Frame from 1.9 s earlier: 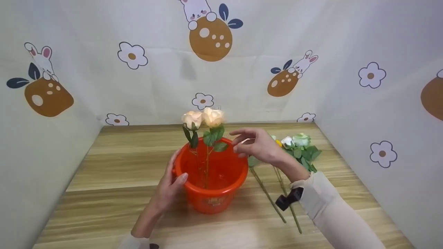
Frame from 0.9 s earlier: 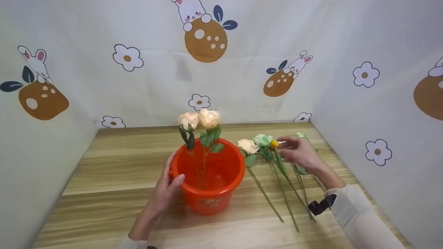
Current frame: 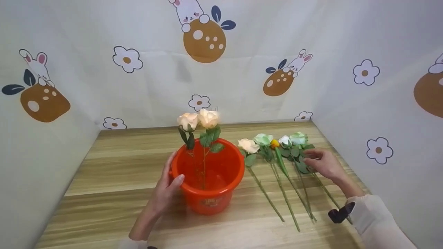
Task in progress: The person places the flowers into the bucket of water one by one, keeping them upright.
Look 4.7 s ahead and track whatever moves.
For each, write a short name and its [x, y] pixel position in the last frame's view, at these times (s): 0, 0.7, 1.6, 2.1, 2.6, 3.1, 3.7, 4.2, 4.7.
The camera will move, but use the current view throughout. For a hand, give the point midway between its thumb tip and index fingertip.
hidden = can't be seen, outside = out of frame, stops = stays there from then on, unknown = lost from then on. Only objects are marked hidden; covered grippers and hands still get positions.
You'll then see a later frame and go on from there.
pale green rose: [307, 156] [307, 156] [309, 160] [308, 160] [313, 160] [313, 160] [314, 159] [310, 153] [305, 144]
right hand: [300, 159] [309, 170] [308, 180] [310, 182] [313, 179] [313, 179] [309, 176] [303, 164] [296, 154]

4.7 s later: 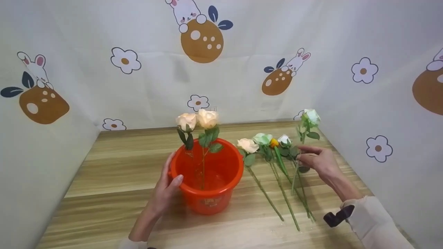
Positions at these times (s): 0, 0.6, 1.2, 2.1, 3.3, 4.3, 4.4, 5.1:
pale green rose: [302, 142] [292, 137] [280, 134] [264, 128] [244, 127] [238, 126] [238, 127] [228, 135]
right hand: [295, 153] [282, 145] [270, 140] [251, 138] [231, 144] [227, 146] [226, 147] [220, 155]

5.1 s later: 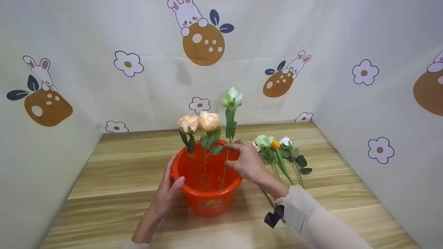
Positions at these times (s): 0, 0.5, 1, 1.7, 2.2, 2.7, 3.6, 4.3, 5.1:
right hand: [222, 157] [218, 163] [216, 166] [220, 168] [235, 152] [255, 152] [289, 165] [294, 174] [293, 182]

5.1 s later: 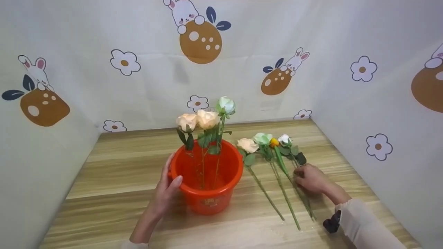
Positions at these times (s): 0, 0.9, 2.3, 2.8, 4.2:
white rose: [294, 162] [300, 157] [275, 134] [260, 127] [214, 126]
right hand: [291, 180] [296, 171] [268, 146] [253, 138] [204, 142]

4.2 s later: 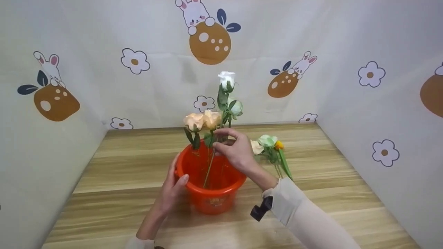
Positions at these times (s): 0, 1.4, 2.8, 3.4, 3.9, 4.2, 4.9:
white rose: [221, 126] [187, 142] [189, 150] stops
right hand: [211, 142] [186, 158] [189, 172] [194, 169] [217, 143] [237, 139] [265, 145]

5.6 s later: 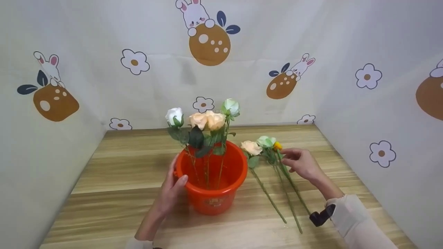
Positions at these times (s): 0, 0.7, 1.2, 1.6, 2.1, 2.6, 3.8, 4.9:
orange tulip: [288, 174] [288, 174] [289, 174] [289, 174] [291, 174] [295, 175] [293, 157] [279, 141]
right hand: [278, 159] [287, 181] [285, 187] [286, 186] [289, 186] [288, 187] [279, 168] [261, 148]

